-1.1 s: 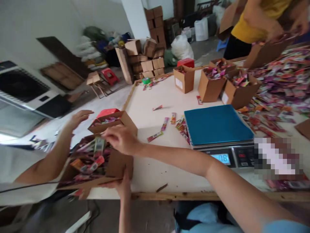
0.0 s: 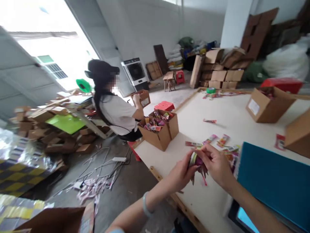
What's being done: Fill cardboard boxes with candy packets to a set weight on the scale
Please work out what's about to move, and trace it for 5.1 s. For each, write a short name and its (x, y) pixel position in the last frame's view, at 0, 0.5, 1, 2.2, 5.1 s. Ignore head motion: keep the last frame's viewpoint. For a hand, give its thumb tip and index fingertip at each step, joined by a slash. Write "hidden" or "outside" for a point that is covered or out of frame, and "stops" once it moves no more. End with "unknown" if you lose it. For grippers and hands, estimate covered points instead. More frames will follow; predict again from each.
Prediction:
open cardboard box of candy: (155, 133) (152, 139) hidden (158, 125) (158, 125)
open cardboard box of candy: hidden hidden outside hidden (193, 109)
small bunch of candy packets: (197, 161) (155, 125) hidden hidden hidden
left hand: (197, 167)/(197, 149) (158, 127)/(156, 121) unknown

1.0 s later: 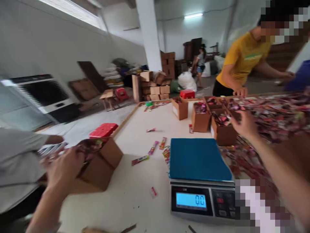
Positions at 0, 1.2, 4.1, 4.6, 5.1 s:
open cardboard box of candy: (224, 129) (257, 125) (130, 131) stops
open cardboard box of candy: (201, 118) (201, 118) (196, 121) (186, 109) (194, 136)
right hand: (228, 116)/(232, 114) (278, 144)/(284, 139) (202, 119)/(208, 124) (205, 107)/(209, 112) (221, 148)/(226, 130)

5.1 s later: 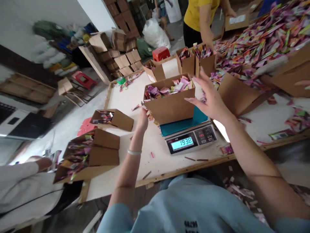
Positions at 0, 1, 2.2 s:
left hand: (143, 105)/(147, 103) (143, 101)/(136, 92) (145, 161)/(133, 158)
right hand: (188, 101)/(191, 83) (171, 86)/(170, 81) (199, 63)/(197, 42)

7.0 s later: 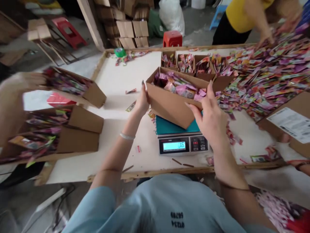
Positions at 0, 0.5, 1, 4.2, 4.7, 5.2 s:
open cardboard box of candy: (178, 97) (89, 99) stops
open cardboard box of candy: (168, 61) (168, 61) (168, 61) (155, 89) (174, 100) (174, 100)
left hand: (143, 83)/(155, 88) (131, 82)/(143, 78) (130, 82)/(139, 77) (144, 109)/(151, 113) (129, 79)/(130, 78) (138, 80)/(130, 68)
right hand: (186, 108)/(194, 106) (236, 100)/(250, 92) (229, 94)/(238, 84) (152, 97)/(154, 100) (183, 112)/(185, 104) (212, 96)/(212, 93)

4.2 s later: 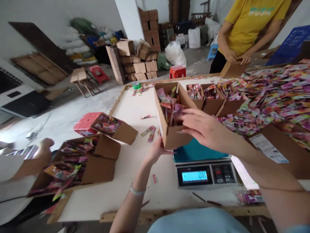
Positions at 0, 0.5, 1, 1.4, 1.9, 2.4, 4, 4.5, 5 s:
open cardboard box of candy: (174, 115) (196, 126) stops
handful of candy packets: hidden hidden hidden hidden (239, 124) (213, 61) (218, 80) (196, 111) (196, 111)
left hand: (163, 133)/(169, 137) (154, 109)/(153, 107) (161, 110)/(153, 100) (161, 113)/(152, 105) (161, 115)/(153, 107) (165, 115)/(159, 104) (160, 117)/(155, 108) (154, 119)/(148, 110) (155, 119)/(150, 110)
right hand: (179, 127)/(179, 129) (209, 139)/(209, 132) (236, 123)/(234, 119) (219, 133)/(230, 126) (238, 121)/(240, 124) (209, 69)/(207, 60) (206, 92)/(208, 90) (223, 133)/(231, 126) unknown

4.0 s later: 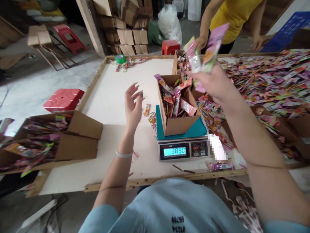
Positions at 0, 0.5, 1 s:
handful of candy packets: (204, 55) (179, 91) (179, 91)
left hand: (140, 96)/(135, 85) (133, 97)/(127, 86) (135, 97)/(130, 87)
right hand: (190, 68)/(193, 67) (205, 117)/(212, 111) unknown

